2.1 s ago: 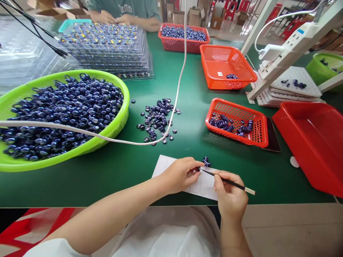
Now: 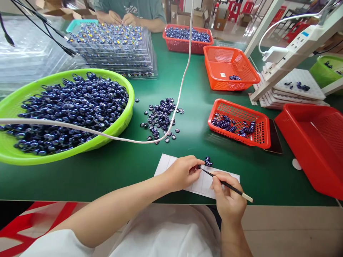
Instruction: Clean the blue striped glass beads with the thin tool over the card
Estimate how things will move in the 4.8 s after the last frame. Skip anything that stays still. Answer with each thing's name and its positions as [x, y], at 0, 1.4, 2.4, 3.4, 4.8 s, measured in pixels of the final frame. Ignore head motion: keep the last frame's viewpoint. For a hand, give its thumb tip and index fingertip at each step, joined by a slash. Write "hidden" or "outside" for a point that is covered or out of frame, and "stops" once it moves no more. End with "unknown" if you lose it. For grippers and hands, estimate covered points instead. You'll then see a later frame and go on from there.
thin black tweezers with pale end: [227, 185] [247, 187] hidden [236, 181] [243, 180]
left hand: [198, 170]/[206, 166] [202, 161]/[209, 161] [201, 158]/[202, 156] [193, 185]/[207, 185] [195, 176]/[204, 174]
right hand: [214, 180]/[216, 177] [239, 180]/[241, 180] unknown

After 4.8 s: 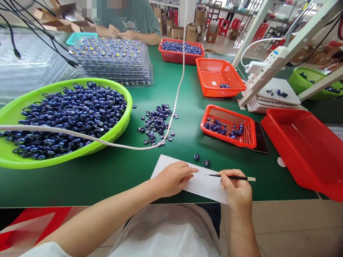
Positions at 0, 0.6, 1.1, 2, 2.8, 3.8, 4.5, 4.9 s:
thin black tweezers with pale end: [232, 177] [228, 177] [228, 179] [220, 184] [218, 184] [217, 185] [217, 183] [233, 187]
left hand: [189, 176]/[198, 174] [194, 169]/[198, 164] [196, 175]/[196, 169] [198, 177]/[190, 170] [198, 177]/[190, 169] [196, 173]/[192, 170] [196, 174]/[193, 170] [170, 147]/[173, 137]
right hand: [222, 174]/[227, 177] [219, 171]/[223, 173] [218, 174]/[222, 175] [207, 181]/[211, 179] [207, 180]/[210, 179] [205, 182]/[207, 179] [206, 180]/[208, 177] [220, 179]/[223, 179]

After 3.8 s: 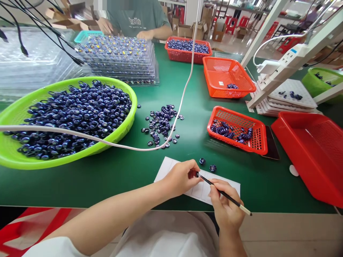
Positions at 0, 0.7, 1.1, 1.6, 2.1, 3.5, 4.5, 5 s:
thin black tweezers with pale end: [225, 194] [225, 192] [243, 198] [238, 186] [238, 188] [226, 181] [229, 183] [241, 190]
white card: [196, 183] [196, 183] [196, 183] [196, 183] [196, 183] [191, 175] stops
blue striped bead: [202, 161] [202, 161] [202, 161] [202, 161] [205, 154] stops
left hand: [201, 179]/[197, 175] [202, 180]/[198, 175] [175, 150]/[178, 139] [203, 163]/[204, 160] [197, 155]/[196, 155] [192, 187]/[199, 184] [192, 186]/[200, 184] [198, 174]/[197, 175]
right hand: [212, 189]/[214, 187] [212, 187]/[215, 184] [228, 188]/[232, 188] [229, 179]/[230, 179] [226, 180]/[227, 179] [216, 177]/[216, 179] [218, 178]/[220, 180] [229, 181]/[232, 183]

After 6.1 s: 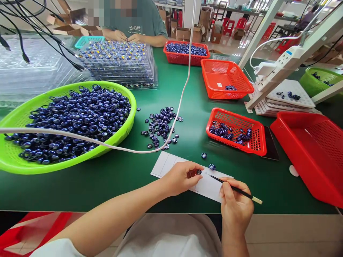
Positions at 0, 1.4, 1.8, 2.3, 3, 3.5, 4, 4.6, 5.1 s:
thin black tweezers with pale end: [236, 189] [231, 191] [230, 191] [230, 191] [230, 191] [229, 191] [229, 191] [231, 195] [226, 192]
left hand: [201, 177]/[204, 171] [202, 183]/[208, 176] [202, 184]/[208, 177] [201, 184]/[207, 177] [201, 184]/[207, 178] stops
right hand: [225, 183]/[228, 184] [218, 185]/[223, 186] [218, 185]/[222, 186] [217, 186]/[221, 186] [217, 186]/[221, 187] [216, 186]/[220, 186] [216, 187]/[219, 187] [217, 189]/[220, 188] [213, 188]/[215, 186]

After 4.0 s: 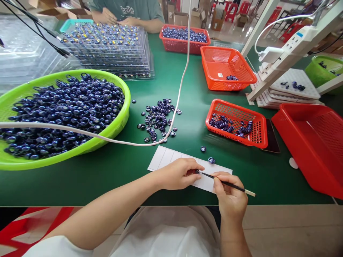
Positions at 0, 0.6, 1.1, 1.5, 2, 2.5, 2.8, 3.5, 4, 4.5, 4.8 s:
thin black tweezers with pale end: [228, 183] [231, 188] [225, 184] [230, 185] [239, 185] [235, 185] [235, 182] [226, 178] stops
left hand: [200, 177]/[206, 172] [199, 175]/[205, 172] [199, 176]/[205, 173] [199, 174]/[205, 170] [189, 150]/[193, 137] [202, 153]/[201, 156] [200, 159]/[197, 162] [186, 188]/[198, 181] stops
right hand: [215, 180]/[219, 180] [217, 182]/[220, 181] [212, 181]/[215, 179] [217, 178]/[220, 179] [227, 177]/[230, 180] [227, 178]/[229, 180] [229, 178]/[229, 179] [214, 175]/[215, 176] stops

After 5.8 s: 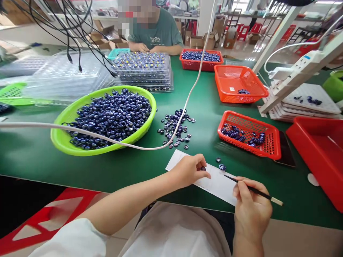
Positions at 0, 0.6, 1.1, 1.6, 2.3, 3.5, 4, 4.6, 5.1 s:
thin black tweezers with pale end: [253, 190] [248, 187] [249, 187] [249, 188] [250, 188] [237, 184] [233, 182] [247, 197] [242, 198]
blue striped bead: [203, 168] [207, 169] [207, 168] [210, 168] [209, 170] [212, 172] stops
left hand: [212, 178]/[205, 170] [214, 175]/[209, 169] [212, 173]/[211, 171] [215, 175]/[211, 167] [215, 178]/[212, 173] [216, 175]/[216, 170] [211, 180]/[216, 173] stops
right hand: [241, 181]/[246, 185] [238, 179]/[243, 182] [239, 180]/[243, 184] [238, 180]/[243, 183] [240, 182]/[246, 184] [232, 181]/[234, 182] [227, 180]/[231, 180] [232, 188]/[237, 189] [226, 190]/[231, 189]

